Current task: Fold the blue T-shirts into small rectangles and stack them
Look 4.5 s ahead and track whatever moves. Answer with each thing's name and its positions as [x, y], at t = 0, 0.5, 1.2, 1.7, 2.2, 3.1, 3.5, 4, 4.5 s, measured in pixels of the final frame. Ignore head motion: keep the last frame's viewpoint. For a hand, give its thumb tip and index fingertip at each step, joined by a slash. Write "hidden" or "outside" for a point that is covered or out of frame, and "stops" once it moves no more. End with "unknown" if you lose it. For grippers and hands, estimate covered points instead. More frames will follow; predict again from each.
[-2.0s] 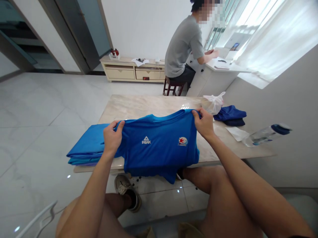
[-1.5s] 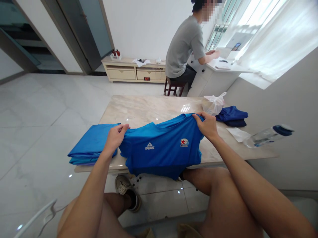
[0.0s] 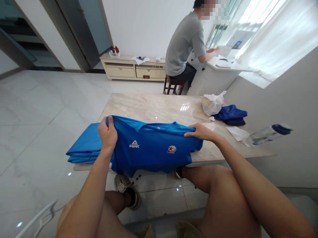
blue T-shirt with white logos: [153, 151] [161, 149] [166, 151] [166, 145] [163, 149] [164, 146] [165, 142] [165, 139] [166, 139]
left hand: [110, 115]/[113, 124] [123, 119]/[123, 126] [132, 133]/[125, 137] [129, 117]/[127, 118] [146, 142]/[142, 133] [149, 134]/[147, 126] [150, 128]/[147, 121] [149, 121]/[147, 115] [147, 121]/[146, 117]
right hand: [183, 135]/[189, 137] [200, 118]/[199, 118] [199, 122]/[201, 125] [192, 112]/[195, 114] [170, 140]/[173, 132] [176, 132]/[178, 125] [175, 125]/[177, 119] [174, 119]/[175, 113] [176, 121]/[177, 115]

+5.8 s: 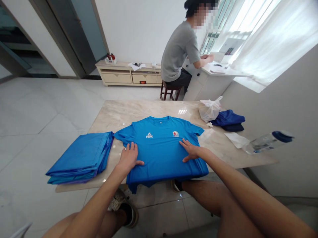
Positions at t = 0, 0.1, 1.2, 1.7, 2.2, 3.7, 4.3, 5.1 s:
left hand: [142, 163]/[136, 145] [141, 166]/[137, 146] [148, 162]/[147, 160] [152, 164]/[152, 159] [159, 161]/[159, 152] [158, 161]/[160, 151] stops
right hand: [182, 165]/[179, 142] [183, 165]/[180, 143] [196, 148]/[199, 149] [201, 134]/[204, 138] [199, 129]/[203, 131] [202, 138]/[208, 139] [205, 137]/[206, 138] [207, 130]/[209, 133]

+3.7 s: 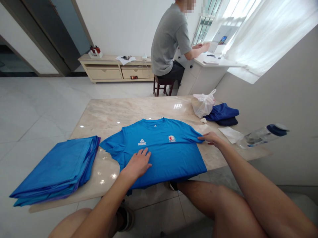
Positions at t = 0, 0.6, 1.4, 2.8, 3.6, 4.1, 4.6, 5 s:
blue T-shirt with white logos: [161, 152] [162, 151] [159, 152] [156, 153] [151, 155] [151, 154] [153, 154] [154, 155]
left hand: [149, 164]/[151, 153] [149, 164]/[151, 154] [148, 164]/[151, 153] [143, 168]/[147, 159] [90, 161]/[97, 160] [107, 149]/[110, 151] [116, 142]/[110, 141] [115, 141]/[112, 135]
right hand: [196, 136]/[202, 136] [199, 134]/[200, 134] [201, 127]/[203, 129] [172, 140]/[172, 132] [120, 151]/[125, 146] [120, 151]/[122, 150] [120, 160]/[121, 158] [150, 146]/[152, 147]

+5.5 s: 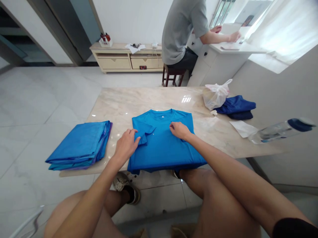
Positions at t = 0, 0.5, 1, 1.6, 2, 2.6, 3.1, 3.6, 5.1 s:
blue T-shirt with white logos: [163, 141] [163, 141] [164, 140] [165, 140] [166, 139] [166, 139] [163, 142] [163, 142] [159, 151]
left hand: [138, 137]/[137, 132] [143, 141]/[146, 140] [146, 145]/[147, 142] [147, 149]/[148, 144] [149, 134]/[151, 131] [154, 122]/[154, 122] [155, 135]/[155, 127] [151, 139]/[151, 130] [135, 146]/[130, 142]
right hand: [171, 127]/[170, 128] [152, 126]/[155, 126] [152, 126]/[155, 125] [163, 123]/[163, 120] [179, 129]/[180, 130] [187, 141]/[185, 141] [177, 132]/[176, 124] [171, 134]/[171, 126] [177, 132]/[176, 129]

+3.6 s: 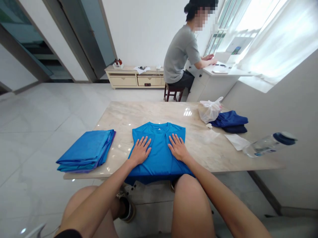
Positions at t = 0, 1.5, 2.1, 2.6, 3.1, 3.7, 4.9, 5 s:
blue T-shirt with white logos: [159, 152] [157, 160] [152, 141] [150, 134] [150, 134] [150, 136] [148, 148] [148, 148]
left hand: [150, 147]/[151, 139] [135, 152]/[131, 149] [135, 103]/[132, 99] [125, 123]/[127, 115] [127, 140]/[130, 139] [123, 148]/[125, 142] [134, 162]/[132, 160] [136, 156]/[135, 154]
right hand: [169, 144]/[169, 136] [175, 142]/[174, 139] [173, 100]/[174, 101] [176, 126]/[172, 126] [168, 142]/[166, 142] [178, 134]/[180, 135] [180, 149]/[179, 148] [182, 140]/[180, 140]

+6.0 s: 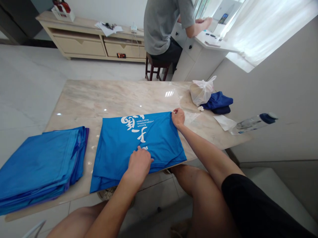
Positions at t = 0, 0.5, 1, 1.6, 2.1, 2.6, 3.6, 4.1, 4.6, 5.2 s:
blue T-shirt with white logos: [138, 145] [139, 147] [140, 147] [141, 146] [140, 146] [138, 148] [142, 145] [140, 148] [128, 152] [130, 152]
right hand: [173, 112]/[173, 112] [168, 112]/[168, 114] [166, 112]/[167, 111] [165, 112]/[167, 110] [169, 112]/[168, 109] [173, 110]/[173, 109] [172, 112]/[173, 116] [164, 109]/[167, 104] [124, 113]/[125, 113] [114, 123]/[114, 121]

